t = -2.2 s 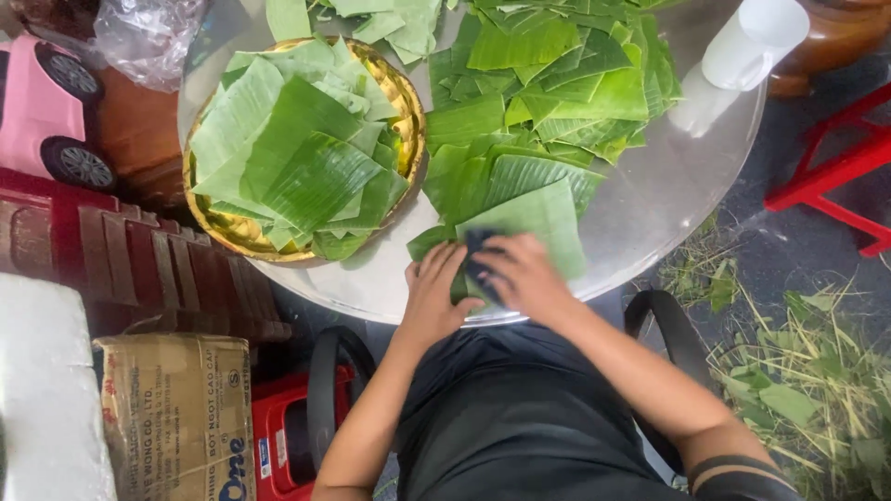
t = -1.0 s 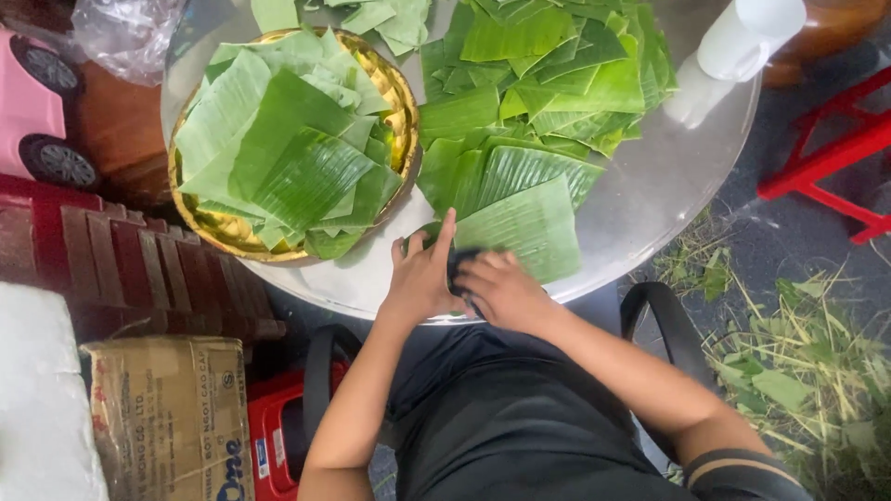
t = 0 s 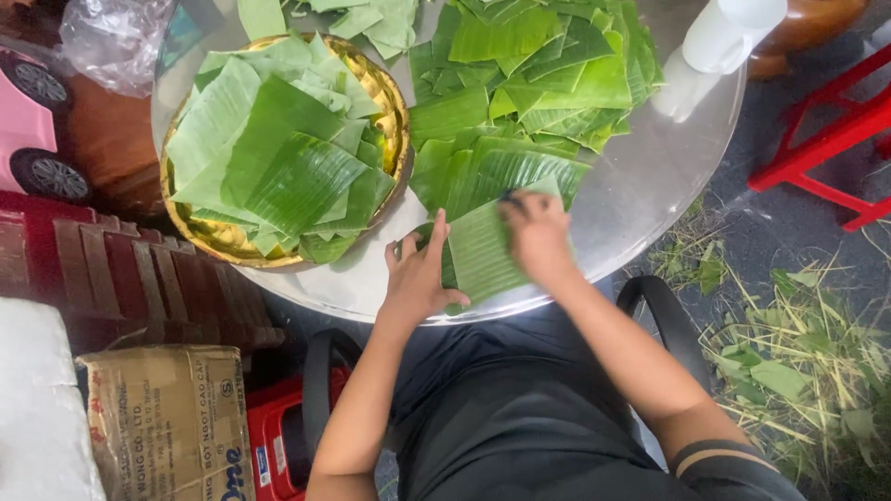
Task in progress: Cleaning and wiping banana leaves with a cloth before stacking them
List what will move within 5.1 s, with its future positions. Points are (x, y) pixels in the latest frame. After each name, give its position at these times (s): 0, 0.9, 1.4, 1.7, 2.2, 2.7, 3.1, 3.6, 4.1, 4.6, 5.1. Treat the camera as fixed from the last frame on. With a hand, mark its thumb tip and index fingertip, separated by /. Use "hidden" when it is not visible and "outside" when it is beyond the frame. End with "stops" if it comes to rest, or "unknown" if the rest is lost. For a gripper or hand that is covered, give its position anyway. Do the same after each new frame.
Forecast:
dark blue cloth: (511, 200) (542, 212) (477, 212) (540, 224) (613, 219) (615, 220) (617, 220) (629, 217) (465, 216) (560, 156) (660, 200)
pale ribbed banana leaf piece: (501, 244) (505, 238) (507, 242) (505, 243) (516, 243) (292, 106) (247, 121) stops
square banana leaf piece: (522, 170) (522, 170) (522, 170) (522, 170) (522, 170) (522, 170) (522, 170) (522, 170) (546, 185) (520, 215) (528, 224)
left hand: (472, 307)/(440, 212) (468, 305)/(449, 214) (469, 306)/(445, 211) (474, 284)/(455, 226) (453, 228)/(456, 220) (236, 161)/(244, 154) (254, 158)/(252, 162) (482, 265)/(471, 247) (465, 276)/(460, 256) (488, 265)/(475, 259) (480, 231)/(484, 231)
right hand: (508, 225)/(501, 210) (545, 230)/(533, 222) (484, 230)/(472, 219) (548, 239)/(535, 230) (612, 222)/(604, 208) (615, 221)/(607, 206) (617, 219)/(608, 206) (633, 208)/(629, 192) (474, 228)/(465, 223) (561, 171)/(558, 157) (682, 183)/(686, 164)

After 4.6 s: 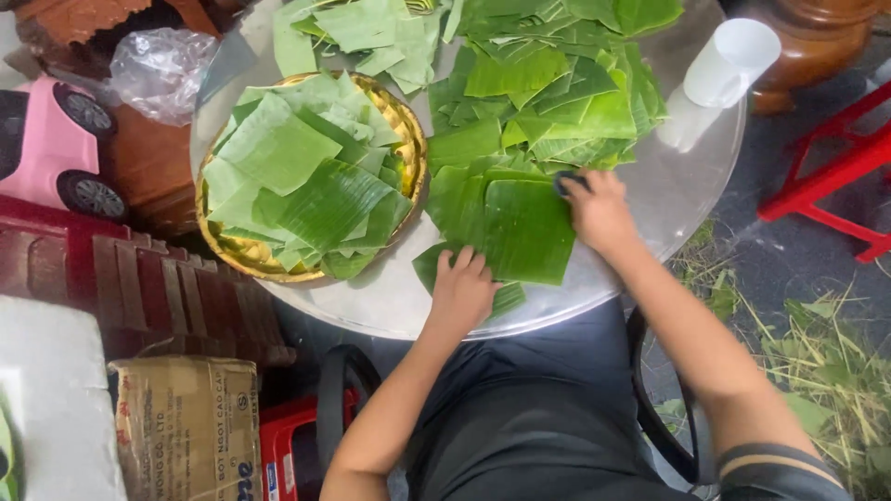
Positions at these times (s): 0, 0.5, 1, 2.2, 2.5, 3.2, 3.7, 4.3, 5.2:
dark blue cloth: (567, 182) (662, 224) (472, 242) (484, 296) (487, 243) (490, 248) (492, 255) (516, 182) (504, 189)
square banana leaf piece: (528, 231) (534, 234) (509, 243) (469, 240) (492, 226) (489, 231) (492, 228) (485, 242) (488, 246)
left hand: (498, 285)/(485, 278) (490, 251)/(494, 251) (465, 287)/(447, 259) (461, 305)/(422, 225) (464, 304)/(419, 228) (465, 307)/(417, 229) (461, 304)/(418, 231) (467, 303)/(422, 230) (469, 304)/(421, 230)
right hand: (568, 197)/(564, 183) (683, 208)/(686, 190) (467, 255)/(463, 241) (478, 320)/(473, 322) (442, 264)/(433, 252) (445, 262)/(437, 249) (448, 273)/(436, 244) (518, 201)/(515, 188) (504, 199)/(500, 189)

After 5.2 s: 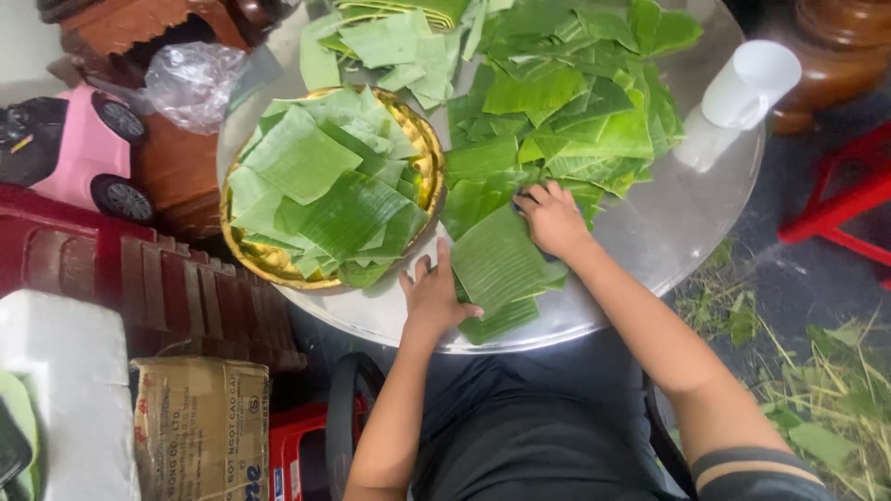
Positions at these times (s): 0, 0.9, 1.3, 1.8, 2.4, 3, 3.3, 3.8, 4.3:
dark blue cloth: (521, 203) (617, 265) (614, 265) (614, 265) (542, 257) (526, 197) (580, 208) (638, 220) (630, 216)
square banana leaf piece: (504, 259) (515, 259) (501, 257) (287, 162) stops
rectangular banana leaf piece: (550, 220) (550, 220) (550, 220) (550, 220) (544, 232) (533, 239) (539, 237) (513, 238) (467, 324)
left hand: (483, 316)/(438, 241) (467, 256)/(461, 241) (460, 243)/(452, 247) (287, 204)/(275, 199) (493, 299)/(481, 286) (486, 292)/(482, 289) (480, 296)/(490, 276) (454, 263)/(466, 244) (451, 254)/(468, 242)
right hand: (520, 213)/(517, 203) (623, 275)/(611, 263) (620, 274)/(609, 263) (620, 273)/(609, 264) (545, 262)/(533, 251) (524, 208)/(518, 198) (578, 217)/(570, 208) (632, 215)/(627, 203) (628, 214)/(623, 204)

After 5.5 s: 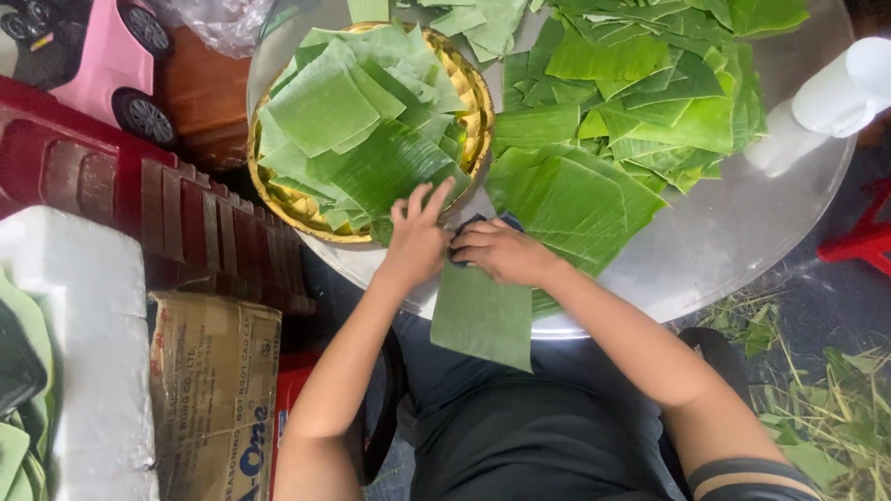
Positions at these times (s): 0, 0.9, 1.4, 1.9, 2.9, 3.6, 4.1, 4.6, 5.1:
dark blue cloth: (480, 231) (498, 223) (473, 312) (472, 268) (664, 323) (583, 208) (640, 219) (672, 233) (675, 228)
rectangular banana leaf piece: (483, 309) (486, 269) (474, 258) (472, 261) (462, 233) (398, 159) stops
left hand: (445, 248)/(452, 240) (456, 226)/(460, 204) (460, 217)/(457, 207) (460, 210)/(450, 206) (413, 187)/(431, 175) (519, 242)/(519, 226) (518, 236)/(519, 226) (512, 239)/(526, 231) (515, 220)/(526, 204)
right hand: (463, 263)/(454, 260) (471, 259)/(462, 254) (468, 321)/(461, 325) (437, 309)/(420, 305) (684, 293)/(668, 284) (519, 210)/(516, 203) (607, 225)/(600, 216) (668, 238)/(662, 232) (676, 232)/(668, 224)

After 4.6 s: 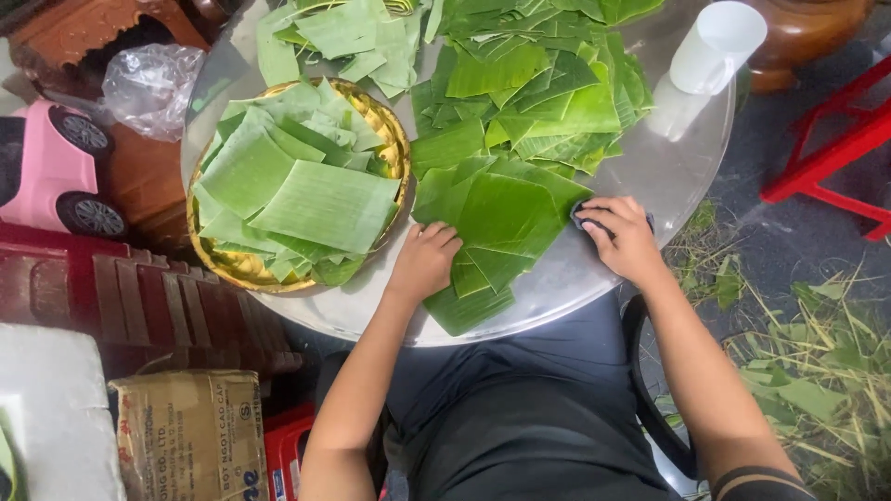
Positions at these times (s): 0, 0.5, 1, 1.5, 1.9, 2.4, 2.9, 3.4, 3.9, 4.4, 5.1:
dark blue cloth: (585, 216) (585, 211) (479, 236) (515, 199) (496, 241) (464, 231) (501, 278) (506, 250) (462, 242) (518, 283) (521, 257)
small tapered banana leaf piece: (501, 212) (501, 212) (492, 223) (479, 244) (496, 234) (481, 252) (484, 240) (488, 233) (493, 234) (491, 245) (493, 246)
left hand: (450, 253)/(461, 243) (438, 237)/(443, 220) (429, 273)/(429, 271) (429, 273)/(430, 267) (431, 275)/(433, 267) (428, 279)/(436, 264) (430, 281)/(436, 264) (429, 280)/(436, 264) (435, 281)/(453, 262) (441, 288)/(454, 263) (447, 290)/(461, 263)
right hand: (583, 221)/(576, 217) (587, 214)/(578, 209) (436, 267)/(428, 261) (485, 218)/(480, 211) (443, 268)/(436, 261) (465, 246)/(458, 237) (491, 298)/(485, 297) (470, 285)/(463, 280) (465, 260)/(454, 254) (519, 301)/(512, 301) (526, 275)/(517, 269)

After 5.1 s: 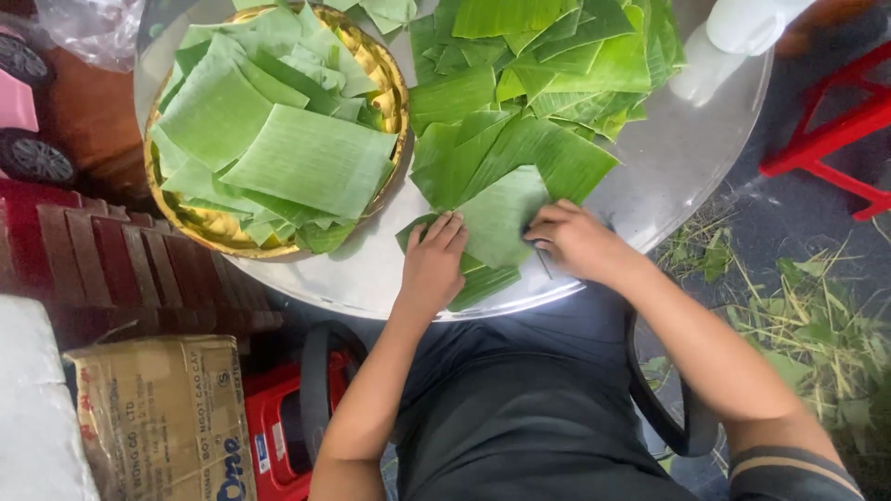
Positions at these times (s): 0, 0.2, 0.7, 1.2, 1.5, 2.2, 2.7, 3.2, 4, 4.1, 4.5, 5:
dark blue cloth: (532, 230) (516, 204) (549, 185) (546, 182) (596, 173) (576, 172) (500, 149) (586, 172) (649, 190) (650, 189) (458, 193) (467, 207)
small tapered banana leaf piece: (503, 217) (499, 221) (505, 217) (503, 219) (497, 217) (233, 152) stops
broad glossy banana leaf piece: (551, 153) (551, 153) (551, 153) (551, 153) (551, 153) (551, 153) (526, 175) (538, 186) (547, 213) (506, 217) (479, 247) (467, 242)
left hand: (449, 262)/(465, 233) (450, 261)/(465, 231) (453, 252)/(464, 235) (466, 243)/(466, 235) (465, 235)/(446, 193) (429, 221)/(412, 197) (461, 223)/(462, 212) (516, 230)/(484, 226) (464, 190)/(484, 176) (442, 198)/(437, 171) (451, 241)/(430, 218) (420, 243)/(422, 226)
right hand: (536, 249)/(527, 243) (518, 219)/(509, 213) (544, 196)/(539, 193) (540, 200)/(535, 188) (594, 183)/(591, 171) (577, 179)/(571, 167) (502, 163)/(493, 156) (586, 183)/(580, 174) (662, 161)/(659, 148) (664, 157)/(660, 144) (452, 210)/(440, 202) (438, 239)/(434, 238)

